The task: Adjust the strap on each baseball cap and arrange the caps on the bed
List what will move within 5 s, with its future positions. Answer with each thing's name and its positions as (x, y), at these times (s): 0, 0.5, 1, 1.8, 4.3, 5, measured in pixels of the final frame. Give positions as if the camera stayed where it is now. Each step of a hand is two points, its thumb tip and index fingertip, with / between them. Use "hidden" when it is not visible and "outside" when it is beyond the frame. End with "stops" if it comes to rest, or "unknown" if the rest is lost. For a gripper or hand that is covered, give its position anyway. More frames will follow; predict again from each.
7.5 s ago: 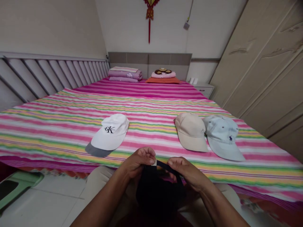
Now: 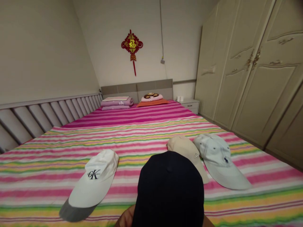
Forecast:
navy baseball cap: hidden hidden (149, 170) (159, 153) (149, 166) (149, 166)
white CK baseball cap: (96, 177) (96, 177) (96, 177) (96, 177) (96, 177) (113, 158)

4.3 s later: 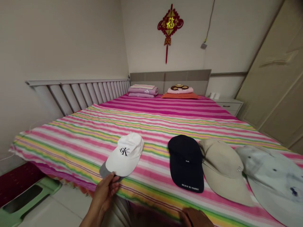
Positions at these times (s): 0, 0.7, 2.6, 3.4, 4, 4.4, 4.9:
white CK baseball cap: (125, 153) (142, 142) (173, 208) outside outside outside outside
left hand: (115, 173)/(115, 174) (132, 169)/(130, 157) (140, 165)/(156, 172) (158, 198)/(161, 192) (167, 201)/(164, 200) (170, 208)/(169, 206) (173, 212)/(172, 209)

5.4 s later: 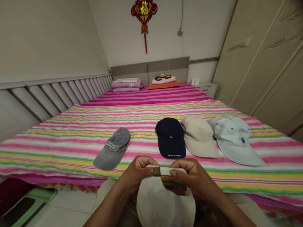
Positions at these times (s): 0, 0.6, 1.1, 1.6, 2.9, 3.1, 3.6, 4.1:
white CK baseball cap: (165, 202) (165, 203) (165, 203) (167, 204) (167, 207) (167, 208) (167, 211) (167, 212)
left hand: (156, 169)/(157, 168) (158, 170)/(156, 167) (159, 176)/(157, 166) (161, 176)/(161, 167) (159, 175)/(157, 169) (160, 176)/(158, 170) (156, 169)/(158, 166) (162, 181)/(161, 174)

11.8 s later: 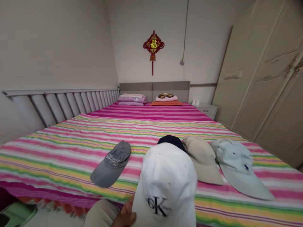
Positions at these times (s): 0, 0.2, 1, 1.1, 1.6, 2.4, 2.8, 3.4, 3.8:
white CK baseball cap: (166, 189) (147, 175) (145, 143) (145, 144) (144, 148) (145, 155) stops
gray baseball cap: (112, 163) (112, 163) (112, 163) (112, 163) (112, 163) (105, 160) (111, 173) (156, 200) (167, 208)
left hand: (136, 213)/(141, 191) (130, 191)/(131, 173) (122, 178)/(123, 174) (116, 178)/(117, 178) (102, 186)/(100, 186) (99, 179)/(97, 181) (114, 206)/(111, 201) unknown

